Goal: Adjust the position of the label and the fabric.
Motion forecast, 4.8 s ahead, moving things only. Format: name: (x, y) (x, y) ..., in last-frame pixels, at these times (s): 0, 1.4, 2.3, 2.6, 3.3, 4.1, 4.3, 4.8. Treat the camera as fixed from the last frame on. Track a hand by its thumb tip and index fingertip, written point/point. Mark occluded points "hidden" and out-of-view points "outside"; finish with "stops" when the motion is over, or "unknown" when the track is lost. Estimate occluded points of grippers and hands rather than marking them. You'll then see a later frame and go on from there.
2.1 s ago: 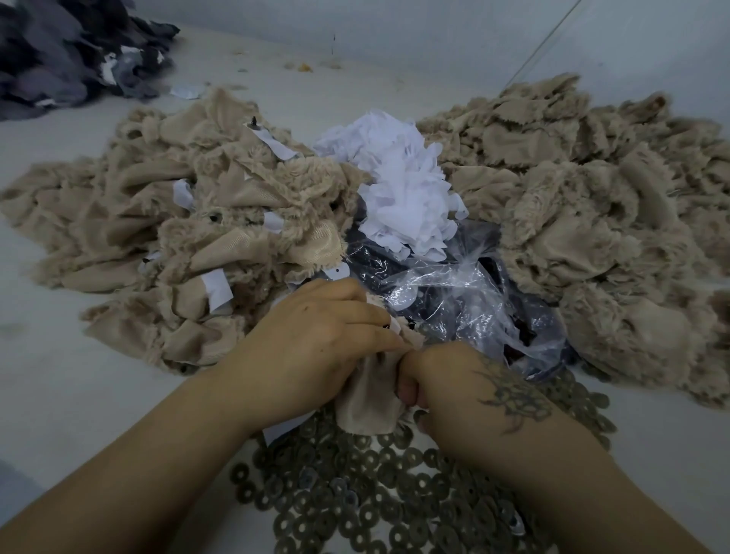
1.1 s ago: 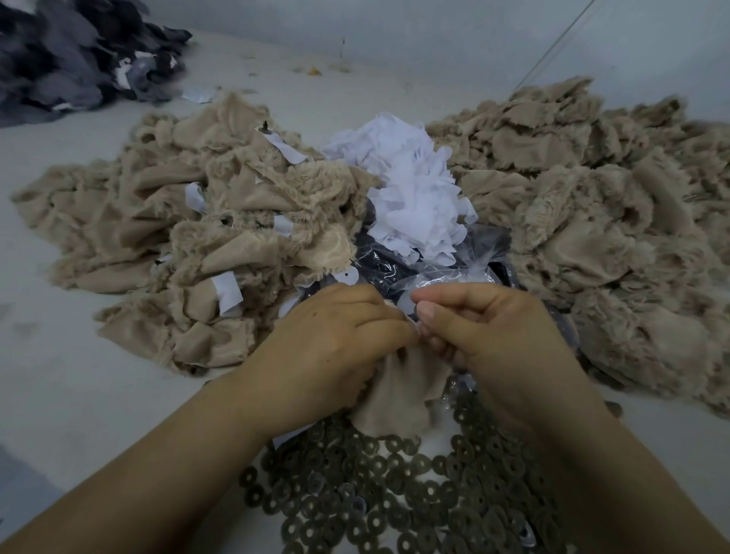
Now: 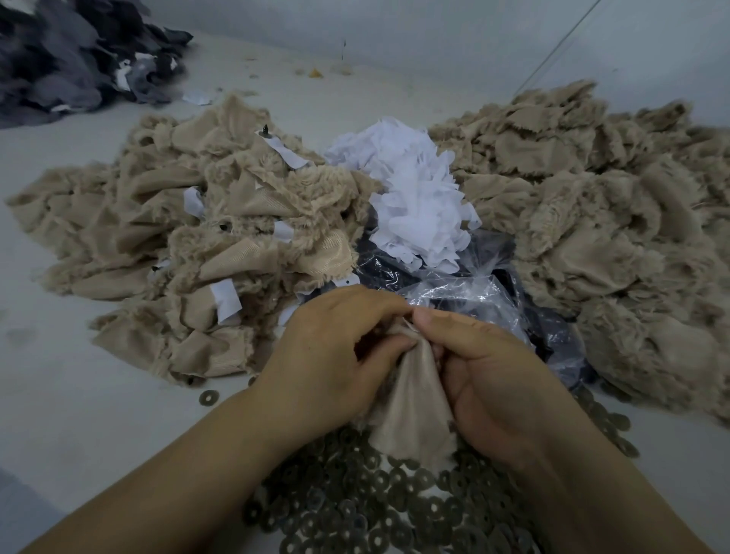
tan plush fabric piece with white label: (413, 394) (422, 388) (420, 325) (437, 313) (297, 227) (299, 254) stops
tan plush fabric piece: (592, 248) (592, 248) (592, 248) (592, 248) (592, 248) (606, 251) (598, 252) (495, 249)
left hand: (412, 327)/(407, 303) (399, 311)/(391, 317) (392, 280)/(383, 284) (394, 320)/(441, 261) (316, 273)/(313, 251) (428, 328)/(422, 333) (427, 335)/(424, 339) (444, 316)/(439, 294)
right hand: (413, 322)/(378, 323) (414, 309)/(404, 308) (390, 333)/(398, 283) (440, 301)/(427, 296) (403, 337)/(396, 312) (536, 308)/(542, 266) (531, 315)/(559, 279) (459, 302)/(452, 285)

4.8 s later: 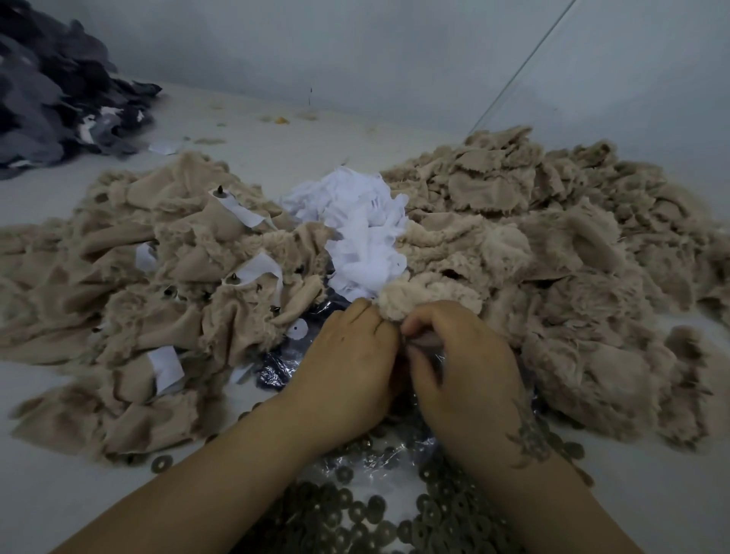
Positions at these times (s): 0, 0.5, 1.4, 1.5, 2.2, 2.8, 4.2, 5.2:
tan plush fabric piece: (431, 299) (396, 317) (384, 362) (380, 368) (362, 406) (357, 409) (361, 404) (370, 400)
left hand: (399, 359)/(396, 336) (370, 332)/(378, 327) (354, 351)/(364, 356) (337, 365)/(360, 374) (338, 333)/(350, 327) (359, 345)/(351, 366) (347, 326)/(330, 375) (338, 318)/(352, 344)
right hand: (412, 345)/(402, 331) (419, 339)/(418, 289) (425, 359)/(437, 361) (420, 350)/(414, 345) (398, 323)/(348, 354) (378, 344)/(352, 345) (375, 354)/(353, 347) (387, 346)/(363, 342)

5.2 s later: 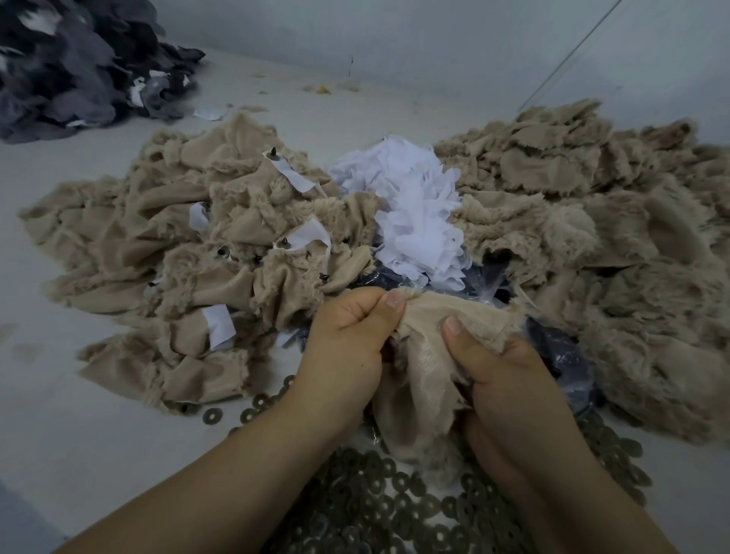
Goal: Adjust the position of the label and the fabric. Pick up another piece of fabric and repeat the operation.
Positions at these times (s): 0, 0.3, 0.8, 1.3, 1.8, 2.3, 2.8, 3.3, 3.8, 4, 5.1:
tan plush fabric piece: (431, 371) (432, 374) (442, 384) (441, 386) (436, 383) (432, 381) (431, 386) (435, 384) (439, 380) (439, 380) (429, 362)
left hand: (395, 287)/(402, 317) (405, 299)/(403, 341) (422, 312)/(409, 357) (425, 305)/(413, 347) (417, 295)/(407, 336) (408, 283)/(406, 333) (409, 310)/(399, 347) (412, 301)/(403, 342) (420, 307)/(403, 353) (421, 303)/(408, 348) (410, 280)/(396, 330)
right hand: (444, 320)/(417, 315) (433, 331)/(418, 320) (435, 321)/(404, 317) (436, 327)/(403, 324) (438, 326)/(406, 314) (433, 323)/(399, 312) (445, 318)/(415, 319) (435, 326)/(408, 318) (426, 329)/(396, 319) (429, 328)/(387, 321) (421, 326)/(400, 305)

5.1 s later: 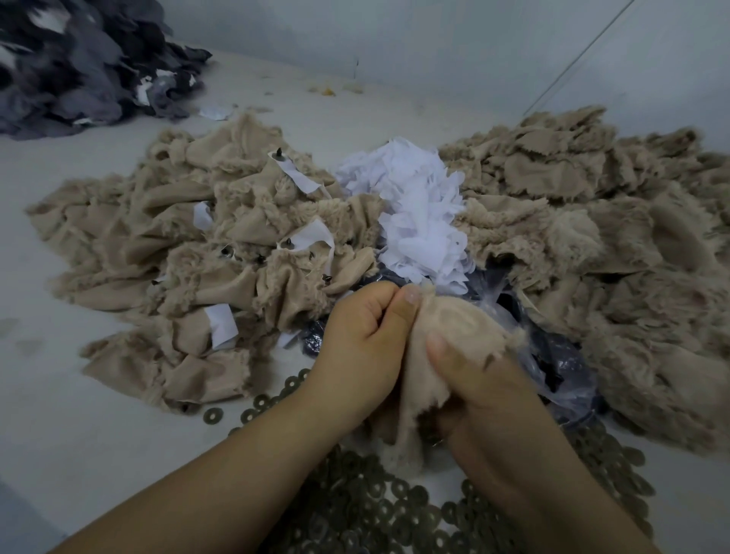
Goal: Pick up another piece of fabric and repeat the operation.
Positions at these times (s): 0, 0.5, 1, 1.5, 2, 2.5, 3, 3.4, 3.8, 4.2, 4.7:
tan plush fabric piece: (431, 366) (431, 376) (432, 382) (431, 387) (433, 391) (434, 393) (436, 396) (447, 389) (447, 392) (442, 388) (448, 390)
left hand: (413, 283)/(398, 333) (416, 319)/(405, 342) (412, 309)/(398, 351) (415, 302)/(404, 346) (418, 318)/(407, 354) (415, 318)/(403, 356) (443, 329)/(400, 356) (411, 321)/(406, 362) (411, 323)/(405, 362) (406, 320)/(401, 355) (409, 319)/(403, 352)
right hand: (424, 329)/(402, 308) (446, 321)/(416, 323) (430, 329)/(404, 326) (435, 327)/(405, 330) (430, 334)/(398, 340) (431, 338)/(400, 341) (429, 337)/(404, 338) (523, 300)/(519, 313) (532, 354)/(533, 369) (496, 331)/(494, 331) (456, 372)/(451, 368)

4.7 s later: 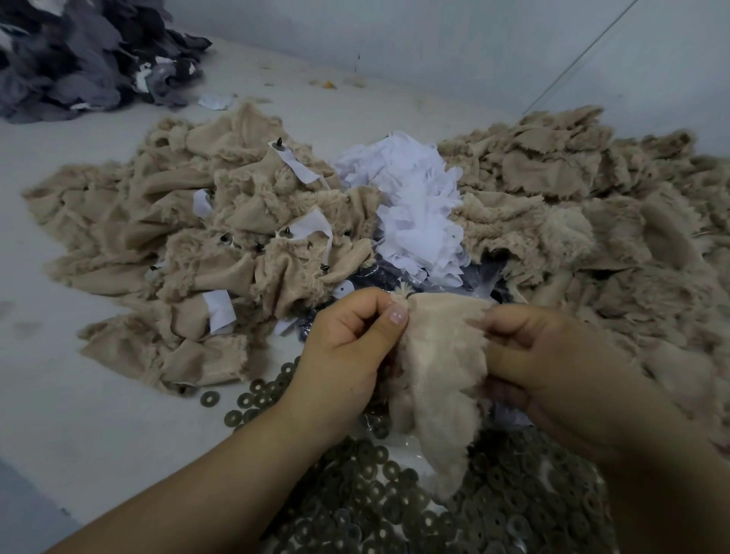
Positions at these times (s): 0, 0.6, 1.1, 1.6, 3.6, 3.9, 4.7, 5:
tan plush fabric piece: (440, 375) (439, 369) (433, 378) (435, 379) (430, 401) (426, 408) (418, 398) (411, 393)
dark metal washer: hidden hidden hidden hidden hidden hidden (423, 334) (411, 323)
left hand: (405, 306)/(398, 338) (419, 321)/(406, 346) (423, 328)/(406, 349) (421, 319)/(406, 343) (420, 359)/(439, 354) (418, 357)/(438, 356) (418, 347)/(409, 336) (413, 341)/(421, 303)
right hand: (449, 357)/(444, 354) (407, 347)/(414, 328) (420, 318)/(469, 383) (433, 319)/(427, 313) (494, 413)/(484, 422) (443, 345)/(441, 315) (431, 336)/(417, 319) (424, 336)/(409, 311)

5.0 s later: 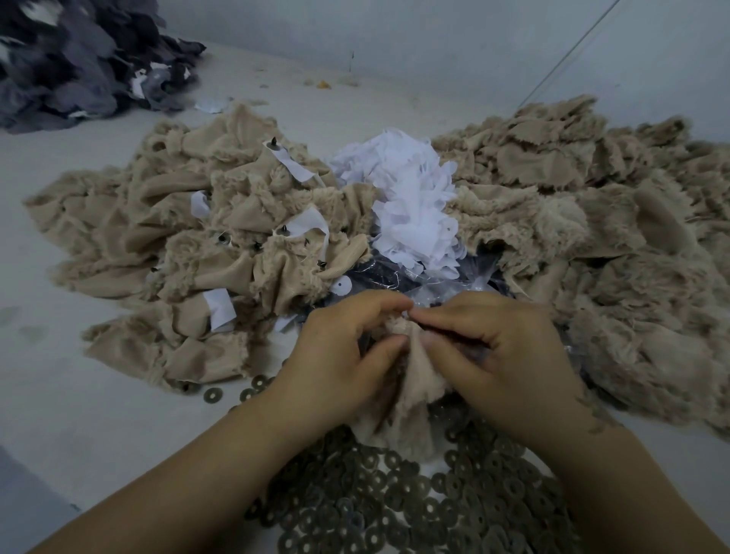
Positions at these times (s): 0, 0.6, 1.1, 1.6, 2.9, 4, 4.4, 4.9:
tan plush fabric piece: (408, 383) (415, 386) (423, 385) (432, 374) (432, 344) (432, 348) (432, 355) (439, 356)
dark metal washer: (407, 314) hidden hidden hidden (429, 353) (413, 351) (405, 357) hidden
left hand: (410, 332)/(416, 295) (417, 327)/(423, 317) (418, 327)/(427, 319) (417, 325)/(417, 306) (413, 306)/(419, 308) (414, 310)/(417, 318) (396, 290)/(404, 323) (416, 305)/(412, 333)
right hand: (420, 326)/(405, 302) (419, 339)/(410, 308) (425, 331)/(419, 304) (473, 272)/(463, 315) (430, 317)/(413, 299) (424, 300)/(375, 307) (415, 313)/(381, 311) (419, 315)/(395, 317)

